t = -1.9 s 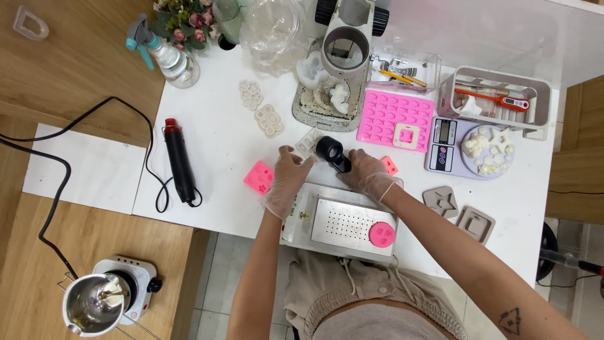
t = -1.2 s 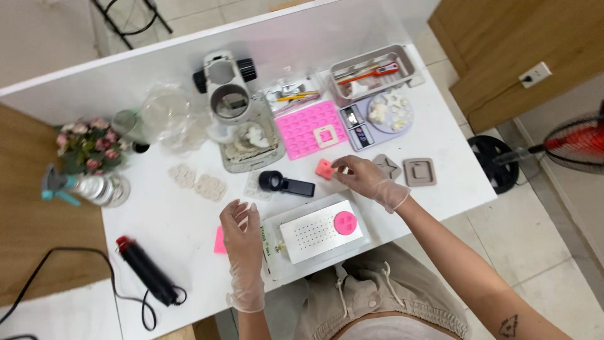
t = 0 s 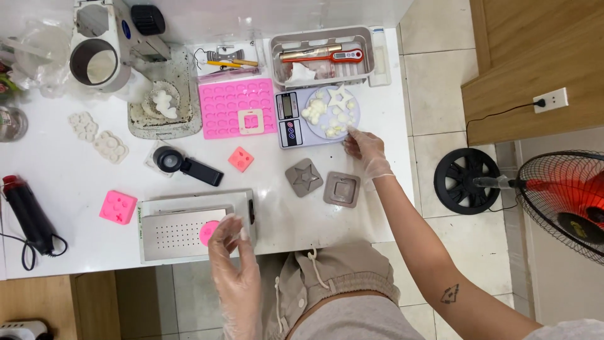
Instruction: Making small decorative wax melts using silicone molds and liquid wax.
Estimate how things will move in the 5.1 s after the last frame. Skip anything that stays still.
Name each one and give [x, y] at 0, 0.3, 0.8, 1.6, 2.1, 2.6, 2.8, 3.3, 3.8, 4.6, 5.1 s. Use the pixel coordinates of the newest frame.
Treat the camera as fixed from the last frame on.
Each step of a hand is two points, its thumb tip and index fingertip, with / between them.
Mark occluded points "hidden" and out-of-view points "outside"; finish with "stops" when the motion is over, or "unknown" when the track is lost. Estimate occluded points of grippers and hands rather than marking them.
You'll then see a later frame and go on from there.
small white wax piece: hidden [350, 125] [352, 132] [201, 257] [191, 272] [195, 276] [211, 272] [229, 272] [223, 280] hidden hidden
left hand: [245, 239]/[233, 219] [261, 238]/[245, 218] [260, 241]/[246, 223] [185, 277]/[214, 240] [160, 263]/[200, 252] [165, 262]/[205, 263] [181, 251]/[210, 263] [199, 244]/[236, 258] [193, 250]/[231, 264] [186, 263]/[220, 253] [186, 253]/[210, 251]
right hand: [351, 128]/[352, 136] [349, 124]/[351, 133] [356, 126]/[356, 131] [207, 266]/[196, 264] [179, 282]/[175, 263] [192, 283]/[186, 266] [210, 283]/[198, 267] [229, 278]/[213, 268] [228, 282]/[212, 272] [211, 254]/[197, 249] [194, 257]/[184, 246]

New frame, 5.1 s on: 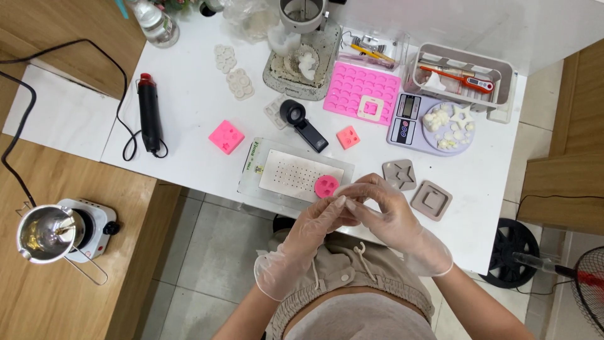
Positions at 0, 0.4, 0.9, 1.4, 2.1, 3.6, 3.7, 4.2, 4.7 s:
round pink silicone mold: [327, 186] [327, 186] [327, 186] [327, 186] [320, 186] [320, 185] [319, 185] [316, 185] [314, 187]
small white wax piece: hidden [350, 207] [339, 207] [317, 187] [317, 180] [317, 179] [316, 178] [314, 179] hidden
left hand: [340, 200]/[355, 207] [348, 206]/[353, 212] [340, 202]/[344, 211] [311, 193]/[319, 196] [335, 193]/[301, 179] [330, 190]/[305, 178] [328, 191]/[305, 177] [322, 197]/[304, 172] [323, 197]/[304, 170]
right hand: [344, 206]/[339, 193] [346, 218]/[348, 200] [337, 214]/[337, 198] [317, 192]/[319, 181] [322, 182]/[321, 171] [322, 176]/[320, 171] [321, 177]/[319, 170] [321, 177]/[319, 169] [315, 181]/[315, 174]

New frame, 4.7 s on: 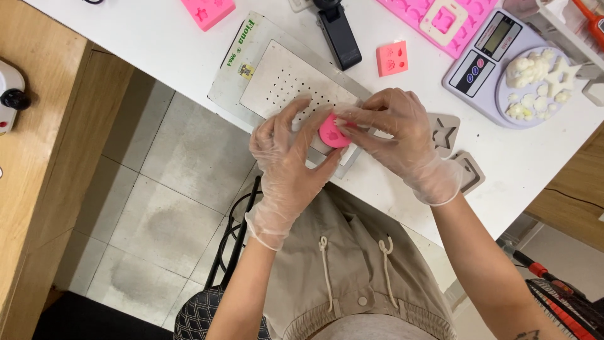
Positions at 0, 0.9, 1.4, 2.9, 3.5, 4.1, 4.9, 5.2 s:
round pink silicone mold: [335, 131] [331, 129] [332, 129] [333, 123] [328, 124] [308, 138] stops
left hand: [345, 150]/[330, 106] [342, 147]/[323, 109] [344, 149]/[323, 113] [345, 149]/[337, 119] [355, 149]/[343, 113] [345, 144]/[320, 119] [356, 145]/[333, 127] [359, 146]/[333, 124]
right hand: [341, 125]/[344, 114] [343, 128]/[337, 114] [340, 127]/[336, 116] [343, 114]/[355, 107] [419, 128]/[428, 115] [538, 127]/[532, 127] [535, 120]/[534, 122] [539, 126]/[535, 125]

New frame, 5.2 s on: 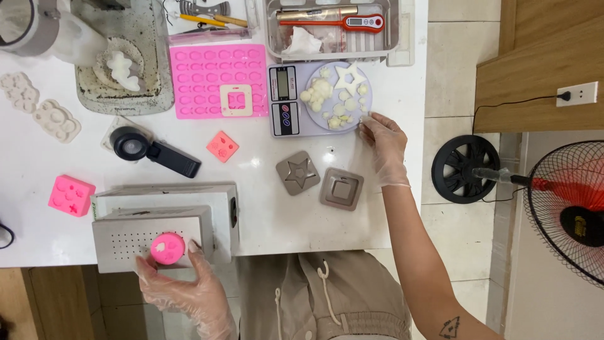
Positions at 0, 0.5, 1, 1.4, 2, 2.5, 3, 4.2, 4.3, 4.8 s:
round pink silicone mold: [167, 248] [184, 229] [184, 229] [184, 229] [184, 229] [184, 229] [184, 229] [171, 238] [169, 239] [156, 256]
small white wax piece: [363, 119] [278, 198] [144, 318] [159, 299] [170, 283] [140, 271] [146, 266] hidden hidden [152, 265]
left hand: [193, 245]/[137, 259] [199, 282]/[219, 252] [134, 315]/[163, 281] [136, 304]/[165, 273] [150, 296]/[177, 265] [147, 308]/[171, 273] [134, 315]/[160, 278] [137, 316]/[149, 284] [135, 316]/[135, 287] [150, 274]/[115, 251]
right hand: [368, 119]/[372, 115] [287, 198]/[285, 185] [174, 321]/[149, 330] [169, 296]/[162, 286] [176, 278]/[170, 277] [148, 262]/[144, 264] [159, 259]/[149, 261] [178, 265]/[161, 250] stops

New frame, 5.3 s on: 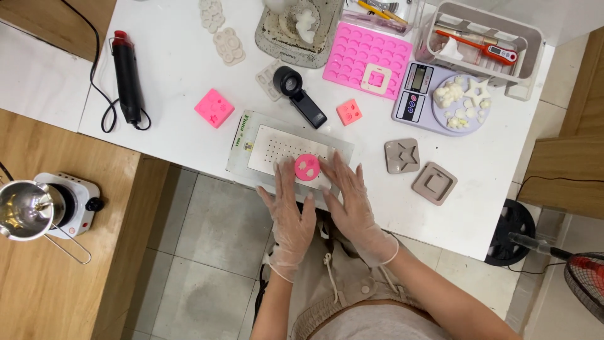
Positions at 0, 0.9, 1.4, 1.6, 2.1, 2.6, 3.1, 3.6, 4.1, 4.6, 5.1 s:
small white wax piece: hidden hidden hidden [465, 128] [464, 134] [460, 144] [411, 181] [338, 200] [308, 204] [297, 193] [314, 212]
left hand: [310, 196]/[289, 161] [335, 219]/[308, 196] [389, 210]/[381, 173] [394, 208]/[388, 172] [400, 211]/[393, 171] [420, 169]/[421, 162] [392, 166]/[416, 157] [313, 166]/[350, 174] [289, 179]/[319, 183] [276, 166]/[313, 161] [305, 199]/[331, 200]
right hand: [324, 191]/[335, 153] [497, 128]/[500, 123] [466, 126]/[472, 123] [466, 130]/[470, 126] [474, 135]/[472, 134] [468, 145]/[472, 140] [436, 189]/[442, 173] [336, 207]/[340, 190] [309, 211]/[310, 205] [291, 206]/[310, 193] [313, 218]/[320, 210]

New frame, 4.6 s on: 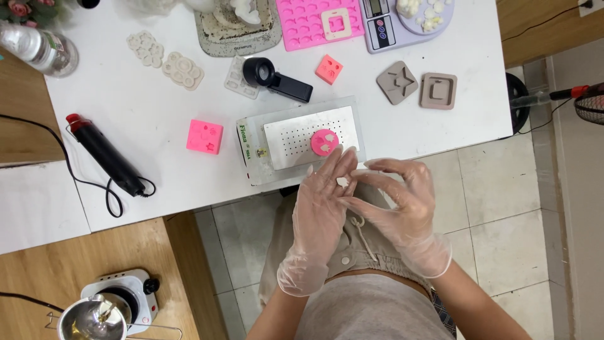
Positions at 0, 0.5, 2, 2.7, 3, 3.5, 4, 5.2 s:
round pink silicone mold: [325, 143] [325, 143] [325, 143] [325, 143] [325, 143] [325, 143] [325, 143] [311, 143]
small white wax piece: [343, 181] [362, 190] hidden [465, 129] [459, 126] [385, 145] [322, 138] [314, 130]
left hand: [313, 167]/[339, 145] [346, 183]/[368, 172] [416, 151]/[432, 156] [431, 115]/[460, 107] [418, 116]/[450, 103] [354, 137]/[385, 120] [327, 167]/[283, 151] [322, 151]/[295, 132]
right hand: [343, 195]/[357, 176] [366, 196]/[370, 186] [449, 179]/[449, 163] [468, 133]/[490, 105] [458, 128]/[474, 107] [381, 149]/[388, 131] [322, 141]/[322, 130] [318, 129]/[316, 120]

